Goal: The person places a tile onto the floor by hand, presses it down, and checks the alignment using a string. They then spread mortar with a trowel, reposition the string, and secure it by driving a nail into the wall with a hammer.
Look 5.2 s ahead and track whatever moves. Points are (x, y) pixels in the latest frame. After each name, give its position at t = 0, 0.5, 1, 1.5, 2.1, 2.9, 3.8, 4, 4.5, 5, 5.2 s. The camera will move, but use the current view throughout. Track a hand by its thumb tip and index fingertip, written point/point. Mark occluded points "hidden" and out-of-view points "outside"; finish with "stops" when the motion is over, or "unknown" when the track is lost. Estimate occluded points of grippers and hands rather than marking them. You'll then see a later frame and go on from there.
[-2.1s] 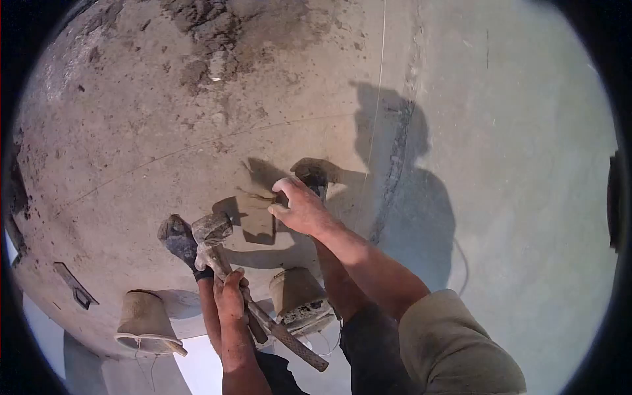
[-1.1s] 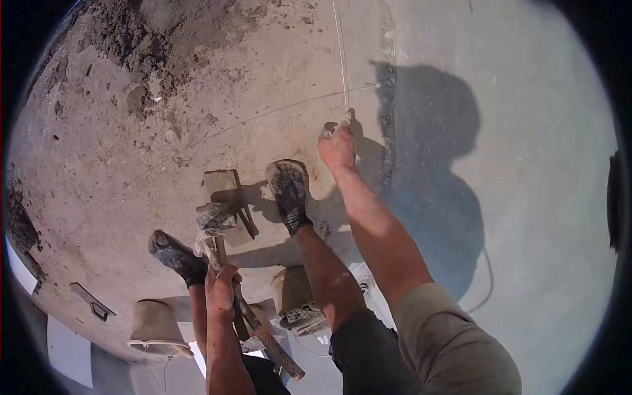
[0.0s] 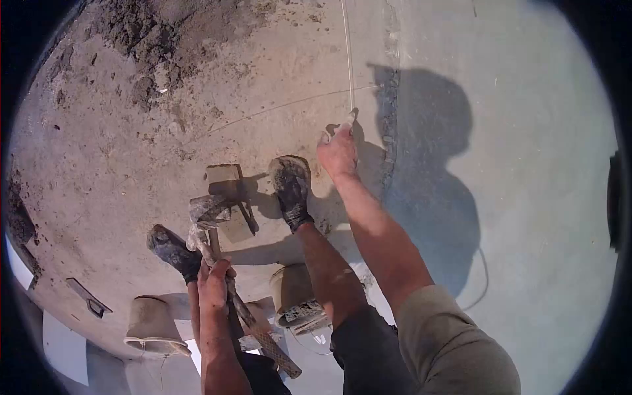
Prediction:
muddy hammer and rubber mallet bunch: (216, 260) (216, 259) (215, 257) (215, 256) (232, 257) (245, 242) (237, 241) (236, 241) (240, 239) (235, 240) (234, 240)
thin guide string: (242, 118) (242, 118) (242, 118) (242, 118) (242, 118) (255, 116) (248, 120) (249, 118) stops
left hand: (226, 261)/(224, 258) (225, 259)/(224, 258) (224, 259)/(224, 256) (225, 259)/(225, 254) (246, 267)/(245, 262) (258, 246)/(252, 248) (249, 244)/(246, 247) (249, 244)/(246, 245) (252, 241)/(249, 245) (248, 241)/(245, 245) (247, 243)/(245, 248)
right hand: (323, 138)/(350, 123) (303, 132)/(321, 99) (302, 138)/(313, 109) (291, 156)/(301, 136) (365, 112)/(371, 102) (384, 85)/(384, 90) (382, 88)/(385, 93) (382, 85)/(383, 90) (382, 81)/(386, 92) (388, 79)/(391, 74) (389, 83)/(388, 73)

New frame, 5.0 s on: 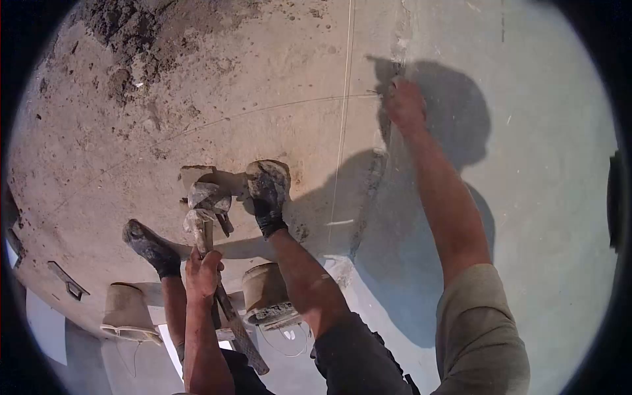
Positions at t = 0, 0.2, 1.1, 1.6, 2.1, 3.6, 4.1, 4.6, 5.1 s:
right hand: (389, 91)/(394, 85) (390, 96)/(390, 84) (289, 148)/(301, 108) (315, 132)/(327, 108) (377, 88)/(379, 94) (384, 93)/(383, 95) (384, 91)/(382, 95) (385, 90)/(381, 98) (378, 92)/(380, 98)

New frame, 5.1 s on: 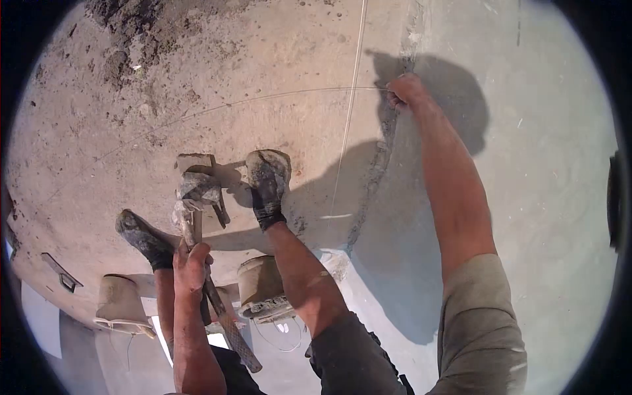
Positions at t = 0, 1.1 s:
right hand: (385, 85)/(387, 91) (387, 113)/(390, 114)

